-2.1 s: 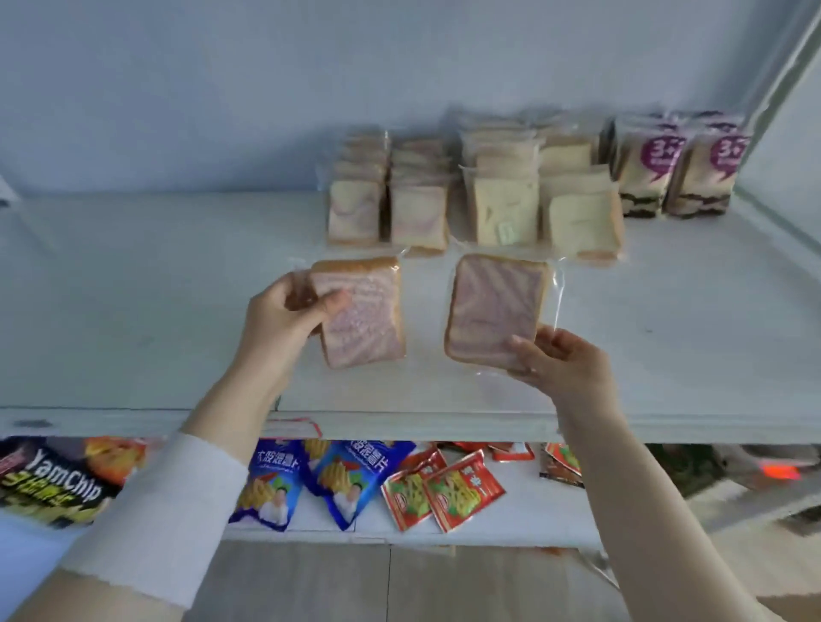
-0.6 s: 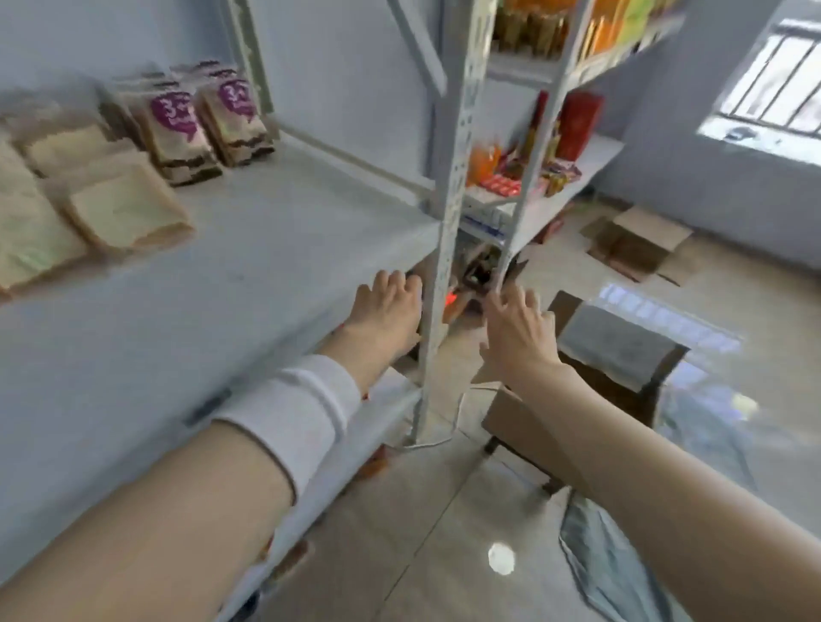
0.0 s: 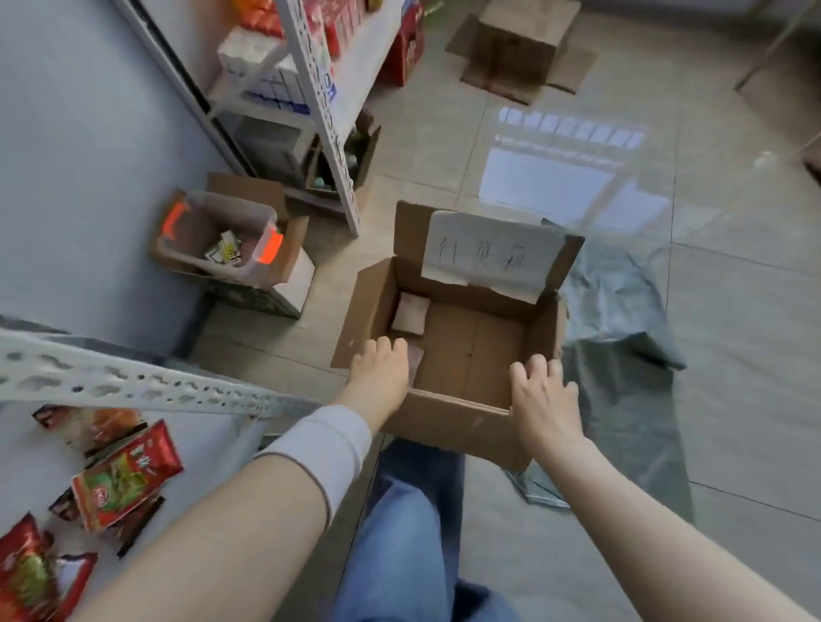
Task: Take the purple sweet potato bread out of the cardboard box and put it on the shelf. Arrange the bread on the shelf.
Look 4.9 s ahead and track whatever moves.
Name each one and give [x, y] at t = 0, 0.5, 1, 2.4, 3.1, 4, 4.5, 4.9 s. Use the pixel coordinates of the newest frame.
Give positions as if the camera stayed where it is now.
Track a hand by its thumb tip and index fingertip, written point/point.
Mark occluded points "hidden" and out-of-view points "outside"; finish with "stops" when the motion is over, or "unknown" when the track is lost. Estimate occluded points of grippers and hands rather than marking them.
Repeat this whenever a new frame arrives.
pale purple swirl bread packet: [410, 314] [420, 305] [435, 317] hidden hidden hidden hidden hidden
purple bread packet: [413, 362] [413, 362] [428, 372] hidden hidden hidden hidden hidden
left hand: [401, 381]/[397, 354] [420, 305]/[402, 293] [436, 310]/[411, 298] unknown
right hand: [529, 408]/[522, 384] [411, 360]/[427, 366] [434, 375]/[440, 380] unknown

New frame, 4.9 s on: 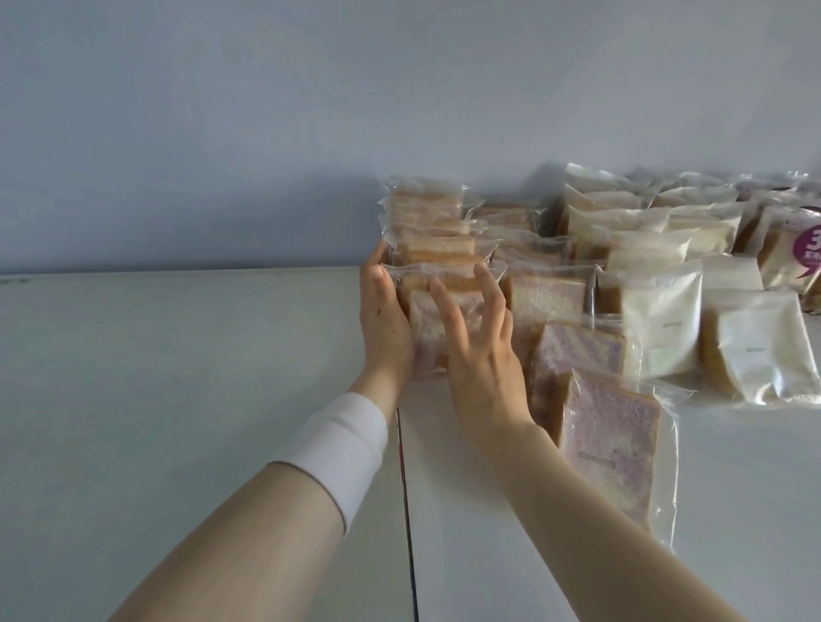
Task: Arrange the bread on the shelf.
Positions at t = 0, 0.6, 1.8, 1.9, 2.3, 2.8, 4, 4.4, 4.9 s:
purple swirl bread packet: [439, 250] [464, 259] stops
purple swirl bread packet: [580, 355] [580, 355] [545, 287] [546, 288] [545, 284] [545, 278] [560, 260] hidden hidden
pale purple swirl bread packet: [443, 321] [441, 340] stops
purple bread packet: [612, 446] [612, 446] [553, 347] [553, 346] [549, 338] [549, 334] [542, 322] [547, 335] [547, 335]
purple swirl bread packet: [548, 300] [548, 300] [557, 259] [555, 258] [555, 250] [554, 245] hidden hidden hidden
white bread packet with green sachet: [654, 321] [654, 321] [654, 321] [654, 321] [654, 321] [654, 321] [654, 321] [648, 333] [638, 299]
left hand: [379, 252]/[391, 237] [364, 262]/[364, 249] [583, 230]/[545, 227] [571, 203]/[538, 218] [544, 192]/[531, 202] [517, 183]/[497, 194] [564, 291]/[560, 213] [680, 268]/[651, 200] [656, 263]/[628, 217]
right hand: [462, 372]/[440, 284] [575, 436]/[632, 343] [552, 372]/[611, 312] [551, 373]/[608, 313] [550, 361]/[605, 303] [542, 365]/[603, 300] [568, 350]/[588, 301] [643, 394]/[677, 297] [687, 317]/[666, 269]

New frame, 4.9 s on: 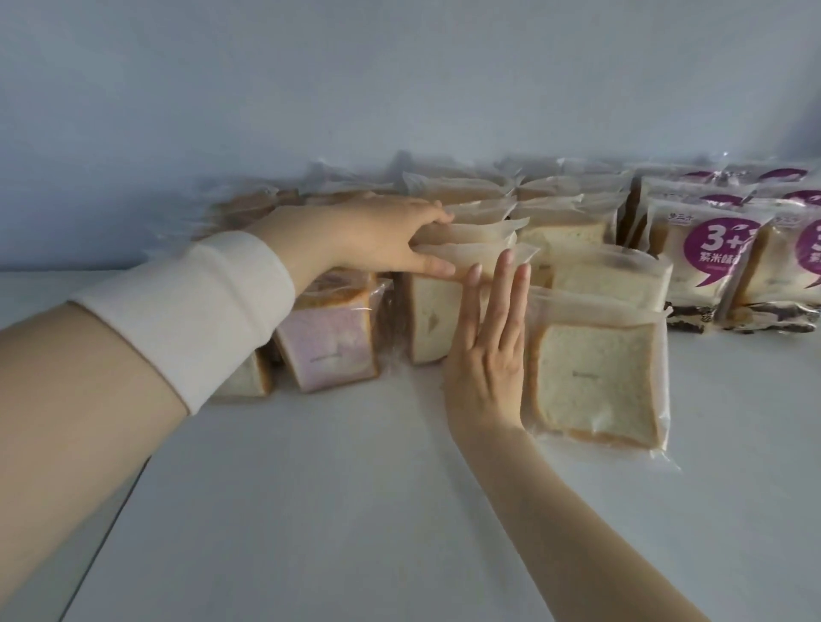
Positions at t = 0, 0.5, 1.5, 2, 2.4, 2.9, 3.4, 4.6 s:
white bread packet with green sachet: [452, 308] [453, 312] [472, 321] [472, 321] [472, 321] [467, 311] [472, 307] [507, 341]
white bread packet: [597, 376] [597, 376] [598, 318] [581, 288] [577, 287] [570, 282] [580, 282] [584, 301]
white bread packet: [609, 276] [609, 276] [617, 246] [604, 225] [591, 223] [574, 223] stops
left hand: [457, 267]/[456, 213] [451, 285]/[450, 211] [628, 296]/[611, 237] [578, 284]/[597, 199] [578, 301]/[587, 180] [475, 355]/[497, 232] [524, 333]/[448, 254] [718, 241]/[696, 164]
right hand: [503, 331]/[485, 274] [454, 332]/[514, 263] [586, 355]/[645, 305] [568, 324]/[623, 277] [567, 325]/[628, 271] [564, 306]/[604, 267] [569, 293]/[603, 260] [658, 298]/[715, 243]

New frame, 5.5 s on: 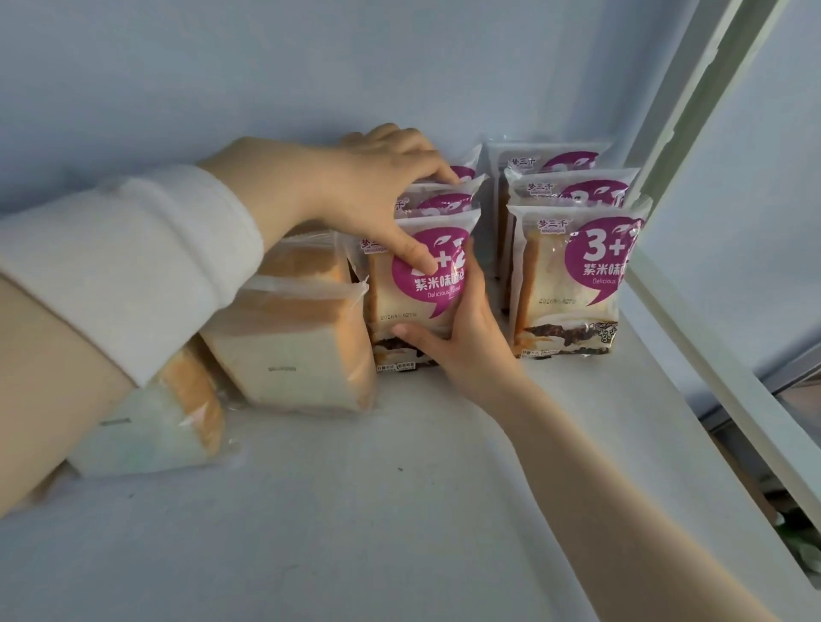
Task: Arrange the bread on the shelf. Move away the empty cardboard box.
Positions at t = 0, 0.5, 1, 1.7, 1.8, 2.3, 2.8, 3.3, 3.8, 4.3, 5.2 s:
3+2 purple label bread packet: [417, 289] [427, 295] [427, 295] [427, 295] [427, 295] [429, 312] [435, 351] [333, 471] hidden hidden hidden
3+2 purple label bread packet: [573, 280] [572, 280] [534, 283] [536, 281] [530, 282] [532, 269] [529, 266] [529, 266] [529, 266] hidden hidden
3+2 purple label bread packet: [571, 190] [592, 189] [554, 192] [554, 191] [550, 190] [541, 184] [541, 184] [541, 184] hidden hidden hidden
left hand: [441, 275]/[457, 186] [598, 237]/[598, 124] [542, 248]/[547, 150] [547, 257]/[544, 144] [523, 294]/[536, 136] [438, 323]/[513, 169] [477, 348]/[514, 203] outside unknown
right hand: [391, 330]/[461, 245] [568, 291]/[644, 232] [515, 307]/[558, 226] [515, 309]/[541, 227] [520, 312]/[561, 219] [502, 320]/[565, 237] [545, 360]/[627, 255] outside unknown

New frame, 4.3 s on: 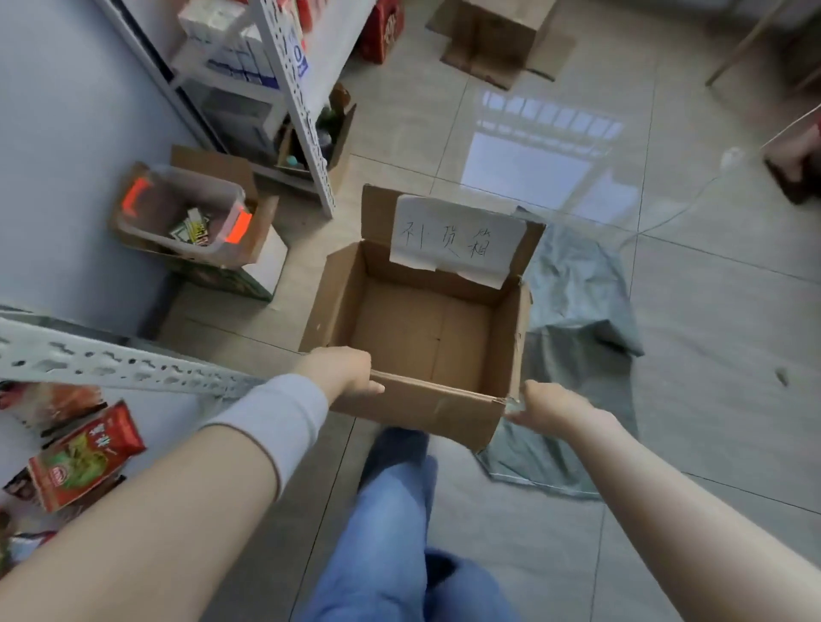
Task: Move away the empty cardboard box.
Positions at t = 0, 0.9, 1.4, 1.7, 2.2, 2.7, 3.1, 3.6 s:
cardboard box with handwritten paper label: [430, 327] [435, 346] [414, 405] [375, 523] outside outside outside outside
left hand: [382, 385]/[360, 372] [341, 307]/[334, 306] [276, 467]/[276, 468] outside unknown
right hand: [501, 412]/[525, 399] [515, 335]/[518, 339] [535, 368]/[533, 359] [474, 479]/[468, 449] outside unknown

